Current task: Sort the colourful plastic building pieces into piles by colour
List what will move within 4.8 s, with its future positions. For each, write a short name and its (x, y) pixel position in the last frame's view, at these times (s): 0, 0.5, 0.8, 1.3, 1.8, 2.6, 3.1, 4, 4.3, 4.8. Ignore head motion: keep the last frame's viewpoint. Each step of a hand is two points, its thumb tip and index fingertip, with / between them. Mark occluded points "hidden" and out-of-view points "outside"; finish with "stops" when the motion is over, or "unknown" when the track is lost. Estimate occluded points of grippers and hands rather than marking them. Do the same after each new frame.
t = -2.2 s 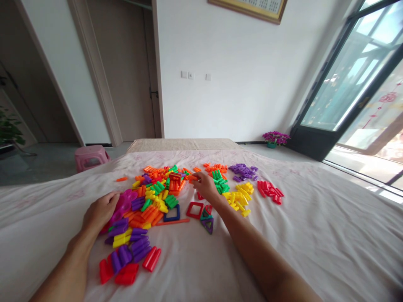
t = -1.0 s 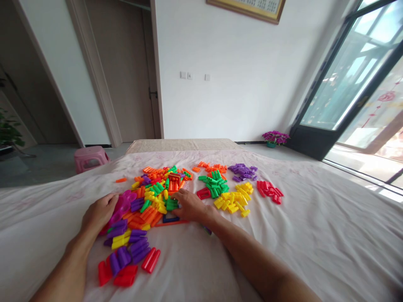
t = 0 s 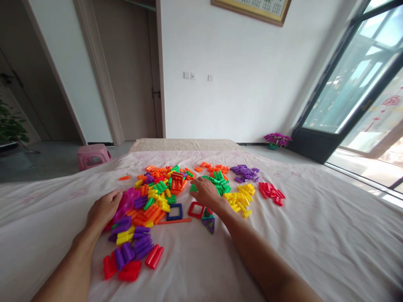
yellow tube block: hidden hidden hidden (166, 210) (166, 210) (166, 210) (166, 213) (187, 185) (219, 184) (233, 185)
blue square frame tile: (174, 211) (174, 211) (174, 211) (180, 211) (181, 212) (182, 218) stops
right hand: (193, 193)/(190, 183) (184, 202)/(181, 192) (179, 208)/(172, 202) (182, 209)/(173, 204) (174, 212)/(172, 205) (173, 209)/(172, 199) (168, 217)/(168, 210) (188, 191)/(189, 184) (223, 188)/(221, 183) (201, 191)/(196, 190)

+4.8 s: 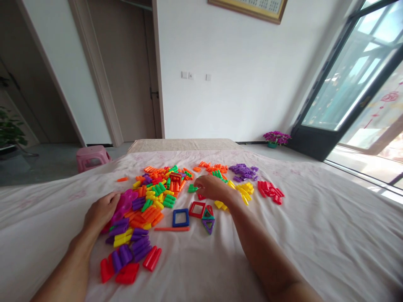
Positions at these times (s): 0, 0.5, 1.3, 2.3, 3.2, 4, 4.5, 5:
green tube block: (169, 201) (169, 205) (202, 174) (203, 178) stops
orange tube block: (149, 212) (149, 212) (149, 212) (153, 219) (219, 171) hidden hidden hidden
orange tube block: (156, 218) (156, 218) (156, 218) (156, 218) (156, 218) (161, 220) (212, 169) hidden
right hand: (199, 191)/(195, 190) (169, 211)/(169, 202) (206, 175)/(203, 173) (156, 221)/(154, 218) (216, 169)/(216, 166) (164, 220)/(161, 219) (209, 171)/(208, 165) (190, 192)/(187, 183)

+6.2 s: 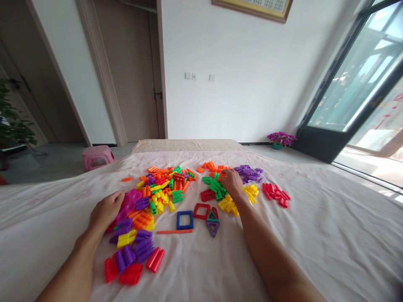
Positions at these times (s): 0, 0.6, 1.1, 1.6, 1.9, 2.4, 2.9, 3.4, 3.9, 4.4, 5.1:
green tube block: (178, 196) (178, 196) (178, 196) (178, 196) (177, 201) (182, 191) (213, 178) hidden hidden hidden hidden
right hand: (223, 175)/(221, 173) (219, 180)/(221, 183) (226, 169)/(226, 161) (185, 197)/(177, 190) (180, 206)/(175, 196) (187, 193)/(188, 197) (217, 179)/(217, 181) (194, 194)/(188, 187) (183, 206)/(175, 192) (181, 208)/(175, 203) (184, 205)/(179, 201)

